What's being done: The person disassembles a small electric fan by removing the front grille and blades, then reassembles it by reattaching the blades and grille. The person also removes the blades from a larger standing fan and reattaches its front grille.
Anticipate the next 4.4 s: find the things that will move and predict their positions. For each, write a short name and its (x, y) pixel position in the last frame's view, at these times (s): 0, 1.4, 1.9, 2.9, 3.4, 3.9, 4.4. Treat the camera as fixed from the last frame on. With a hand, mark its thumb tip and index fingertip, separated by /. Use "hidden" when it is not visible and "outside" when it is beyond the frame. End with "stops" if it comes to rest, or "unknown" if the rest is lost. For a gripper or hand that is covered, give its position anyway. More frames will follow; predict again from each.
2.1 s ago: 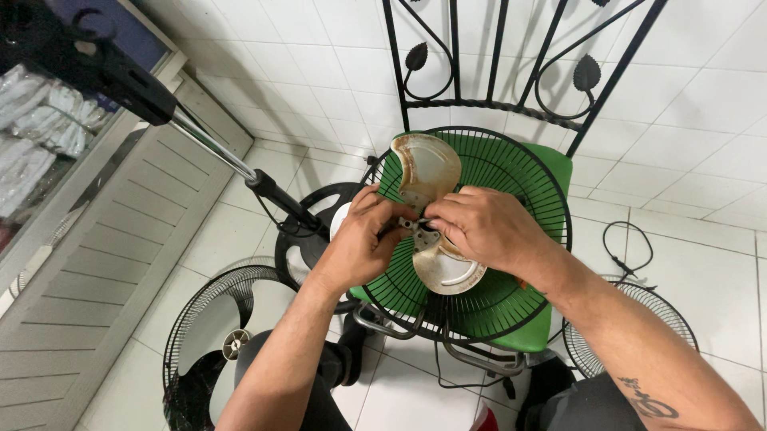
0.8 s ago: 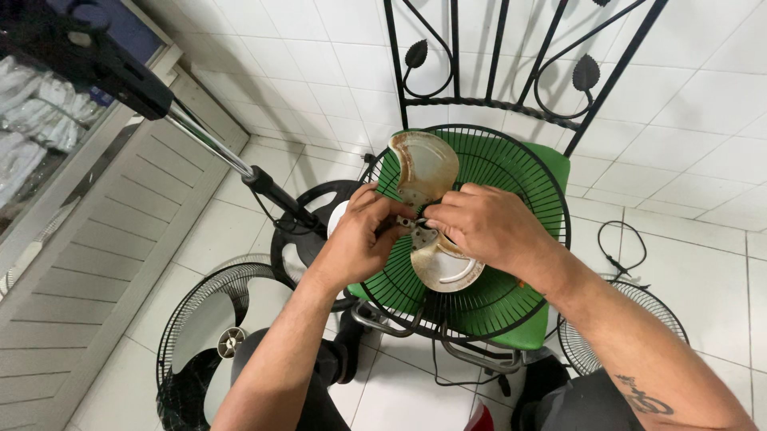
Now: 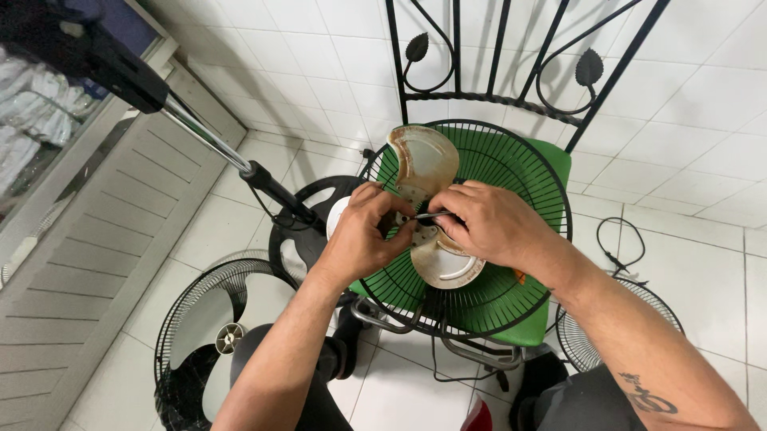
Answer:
right hand: (438, 222)/(438, 210) (439, 224)/(433, 206) (434, 223)/(439, 213) (439, 223)/(444, 214) (440, 223)/(445, 212) (437, 228)/(444, 214) (449, 227)/(459, 212)

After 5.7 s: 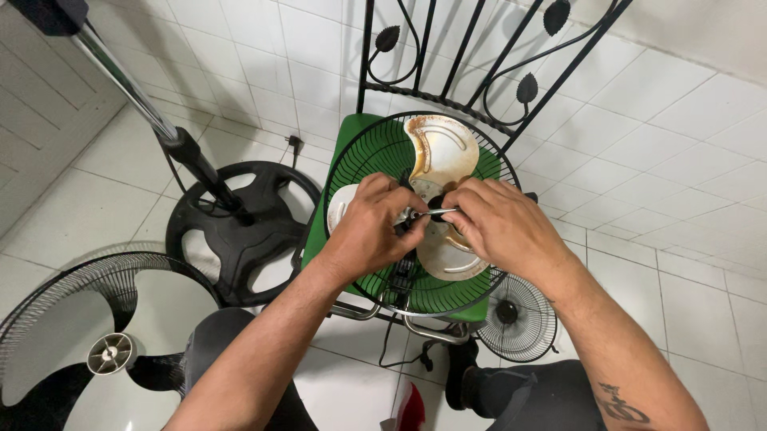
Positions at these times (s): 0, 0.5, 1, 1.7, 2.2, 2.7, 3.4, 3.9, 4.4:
black-handled screwdriver: (452, 211) (442, 212) (453, 211) (450, 209) (454, 209) (448, 209) (467, 206) (471, 208) (474, 212)
right hand: (446, 220)/(451, 204) (453, 224)/(441, 205) (462, 219)/(469, 212) (462, 219)/(458, 202) (465, 220)/(472, 208) (483, 231)/(452, 202) (494, 225)/(454, 201) (489, 215)/(478, 193) (483, 228)/(485, 201)

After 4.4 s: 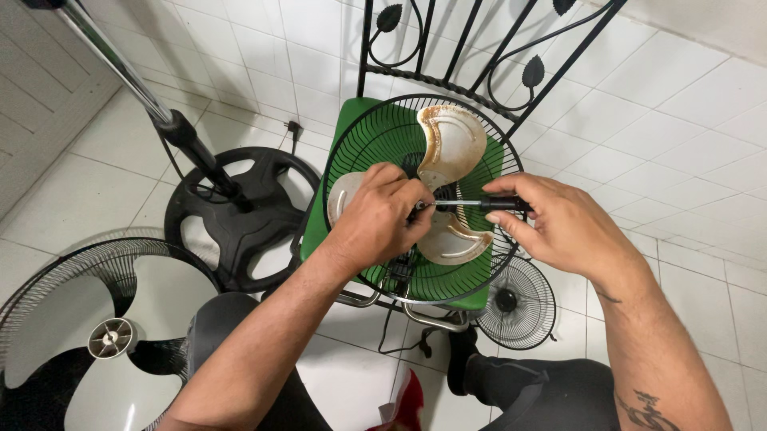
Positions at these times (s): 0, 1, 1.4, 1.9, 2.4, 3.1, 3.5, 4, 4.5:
rusty white three-blade fan propeller: (423, 205) (425, 208) (427, 203) (431, 204) (439, 175) (462, 164) (437, 194) stops
black-handled screwdriver: (483, 204) (483, 205) (488, 204) (491, 203) (554, 184) (591, 156) (534, 194) (526, 200) (511, 210)
left hand: (424, 211)/(422, 205) (427, 218)/(426, 205) (432, 215)/(428, 193) (434, 216)/(431, 189) (443, 176)/(427, 150) (416, 171)/(437, 166) (395, 224)/(403, 190) (393, 225)/(416, 198) (427, 229)/(434, 194)
right hand: (493, 220)/(494, 192) (489, 219)/(489, 197) (497, 217)/(491, 194) (490, 225)/(498, 181) (518, 195)/(522, 152) (548, 167)/(544, 170) (505, 206)/(499, 205) (500, 217)/(499, 215) (492, 226)/(496, 227)

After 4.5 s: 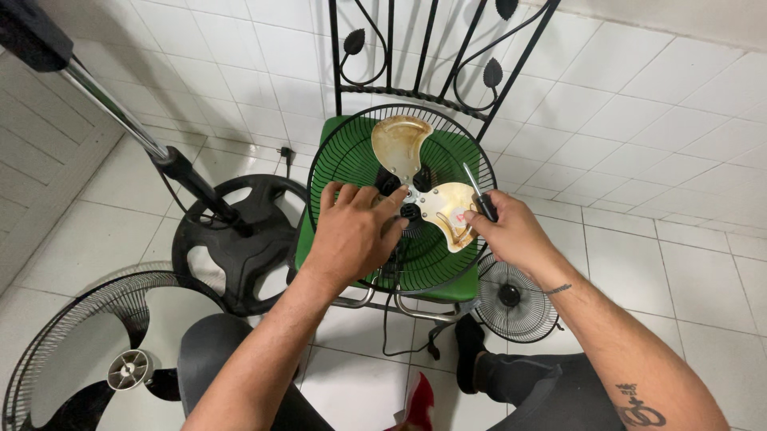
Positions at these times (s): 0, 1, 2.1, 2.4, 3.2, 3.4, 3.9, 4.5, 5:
black-handled screwdriver: (482, 198) (479, 201) (485, 189) (449, 179) (463, 195) (452, 198) (448, 200) stops
left hand: (402, 222)/(404, 190) (400, 220)/(416, 178) (402, 201)/(396, 187) (404, 191)/(392, 188) (390, 203)/(392, 184) (386, 202)/(390, 184) (385, 205)/(395, 189) stops
right hand: (466, 215)/(471, 216) (461, 211)/(461, 213) (471, 201)/(486, 194) (434, 185)/(467, 190) (469, 207)/(470, 188) (456, 213)/(459, 188) (451, 214)/(458, 199) (450, 212)/(456, 200) (451, 213)/(455, 206)

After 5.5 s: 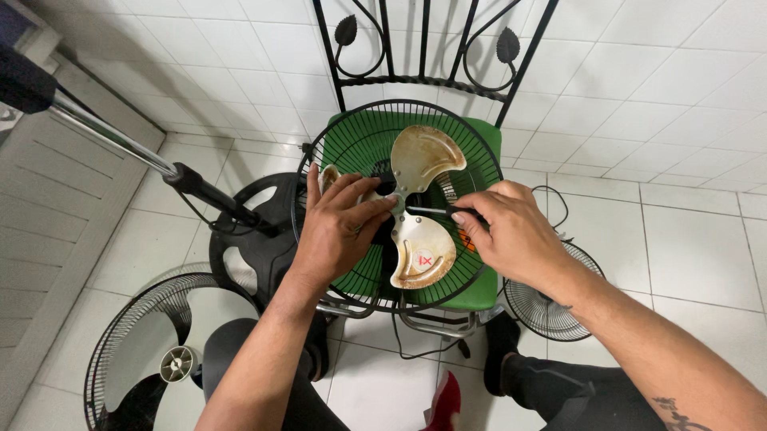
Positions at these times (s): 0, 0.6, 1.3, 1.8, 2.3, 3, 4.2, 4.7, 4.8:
right hand: (457, 221)/(460, 209) (457, 219)/(462, 209) (452, 226)/(462, 208) (457, 228)/(465, 210) (455, 225)/(464, 206) (456, 222)/(461, 204) (454, 210)/(457, 204) (453, 206)/(455, 201) (453, 203)/(460, 202)

